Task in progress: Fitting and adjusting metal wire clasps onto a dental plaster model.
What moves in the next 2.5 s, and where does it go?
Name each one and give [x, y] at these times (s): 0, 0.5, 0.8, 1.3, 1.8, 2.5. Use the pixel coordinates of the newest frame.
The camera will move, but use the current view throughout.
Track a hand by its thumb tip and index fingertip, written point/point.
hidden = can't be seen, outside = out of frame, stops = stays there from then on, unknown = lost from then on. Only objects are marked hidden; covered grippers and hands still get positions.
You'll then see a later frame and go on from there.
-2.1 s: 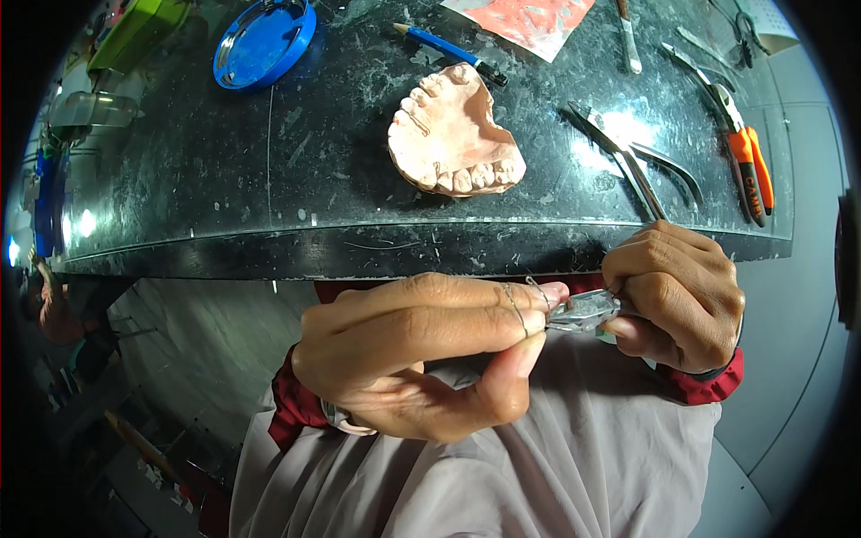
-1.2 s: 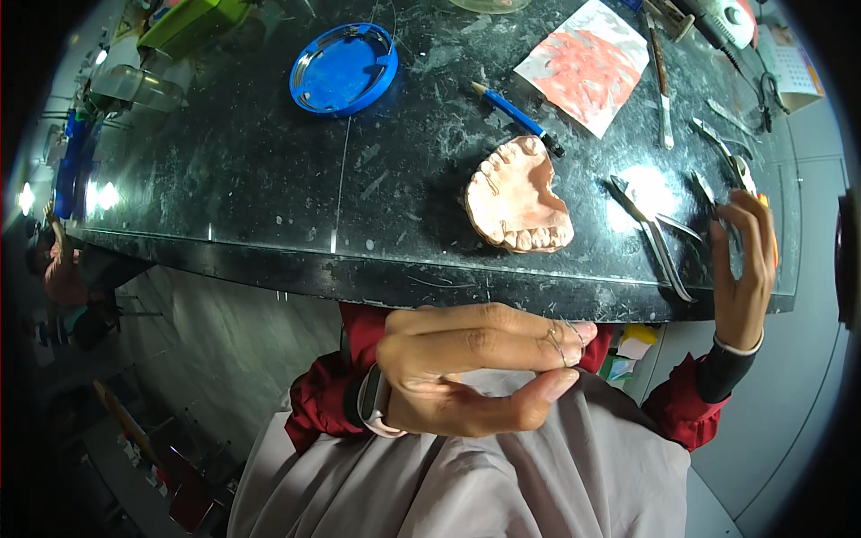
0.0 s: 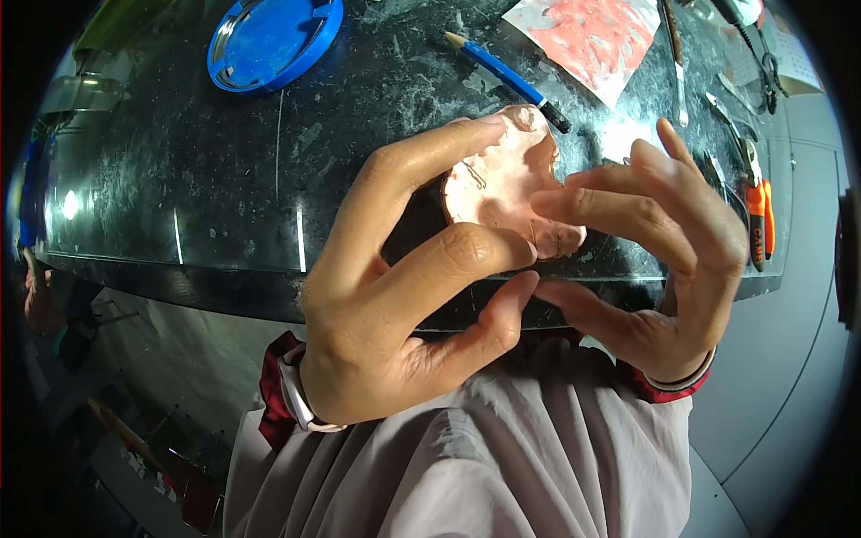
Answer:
pink dental plaster model: [513, 186] [518, 195] [516, 196] [518, 197] stops
left hand: [507, 275]/[503, 247] [508, 276]/[508, 255] [509, 270]/[503, 249] [521, 253]/[491, 247] [525, 253]/[513, 247] [530, 240]/[508, 251]
right hand: [537, 278]/[636, 124] [548, 266]/[648, 118] [560, 262]/[618, 167] [543, 256]/[758, 120] [566, 271]/[698, 189] [575, 248]/[655, 194]

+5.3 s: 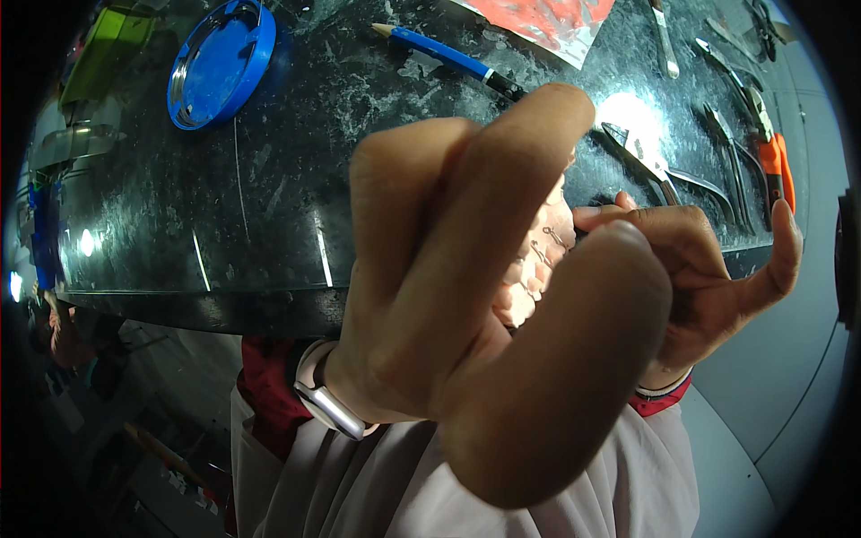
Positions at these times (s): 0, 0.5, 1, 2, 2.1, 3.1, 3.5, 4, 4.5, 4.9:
pink dental plaster model: hidden hidden [490, 211] [510, 195] [511, 195] [568, 230] [548, 220] [487, 196] [466, 188] [469, 194]
bent metal wire clasp: hidden hidden [521, 243] [554, 243] [554, 243] [555, 229] [555, 225] [527, 241] [550, 281] [536, 333]
right hand: [606, 284]/[790, 191] [596, 264]/[788, 183] [545, 283]/[784, 163] [591, 270]/[796, 194] [589, 272]/[797, 194] [618, 245]/[776, 154] [593, 248]/[779, 146] [544, 256]/[777, 113] unknown

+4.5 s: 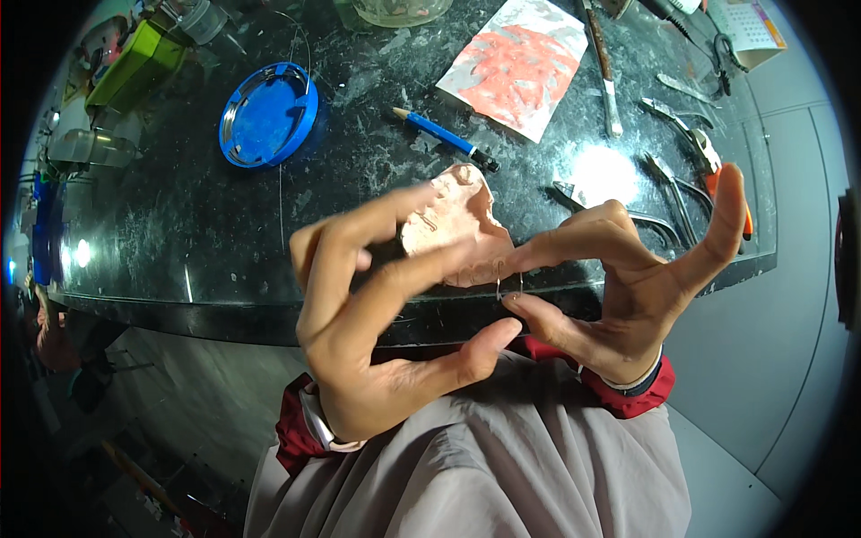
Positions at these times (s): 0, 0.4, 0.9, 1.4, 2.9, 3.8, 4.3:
bent metal wire clasp: [510, 286] [504, 327] [524, 362] [547, 391] stops
small steel pliers: [674, 191] [674, 191] [695, 193] [744, 226] [612, 378] stops
left hand: [510, 330]/[457, 245] [524, 357]/[502, 341] [523, 381]/[504, 374] [541, 403]/[526, 399] [535, 409]/[532, 412] [541, 407]/[534, 409] [544, 407]/[537, 404]
right hand: [513, 315]/[743, 154] [624, 260]/[694, 203] [683, 215]/[697, 209] [773, 248]/[704, 199] [586, 402]/[619, 367] [581, 390]/[615, 368] [582, 386]/[625, 370]

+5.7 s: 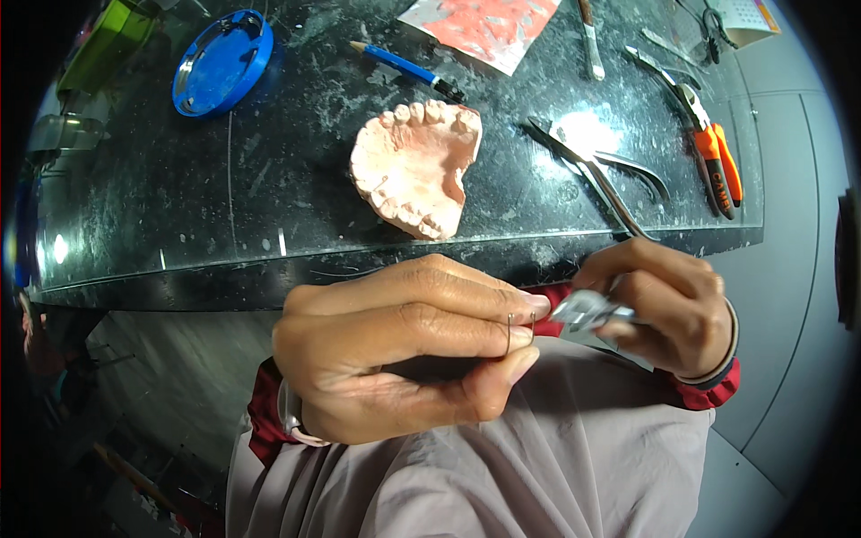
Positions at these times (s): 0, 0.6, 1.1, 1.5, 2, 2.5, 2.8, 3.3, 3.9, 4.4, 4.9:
pink dental plaster model: [416, 167] [416, 167] [416, 167] [436, 177] [441, 178] [444, 178] [445, 181] [432, 177] [427, 171] stops
bent metal wire clasp: [521, 330] [540, 323] [492, 255] [476, 224] [469, 221] [474, 217] [467, 220] [474, 207] [477, 208] [464, 203] [467, 201]
small steel pliers: [605, 312] [648, 124] stops
left hand: [510, 349]/[503, 341] [535, 361]/[530, 319] [382, 251]/[385, 109] [421, 254]/[411, 215] [443, 255]/[423, 224] [482, 243]/[431, 214] [475, 239]/[432, 216] [472, 215]/[422, 211] [462, 222]/[433, 195] [466, 239]/[445, 197] [474, 232]/[436, 215]
right hand: [592, 324]/[627, 299] [583, 329]/[591, 303] [483, 323]/[492, 272] [470, 263]/[478, 187] [488, 248]/[496, 95] [485, 243]/[502, 113] [477, 249]/outside [506, 236]/[555, 159] [513, 211]/[553, 96] [479, 220]/[727, 35] [487, 218]/outside

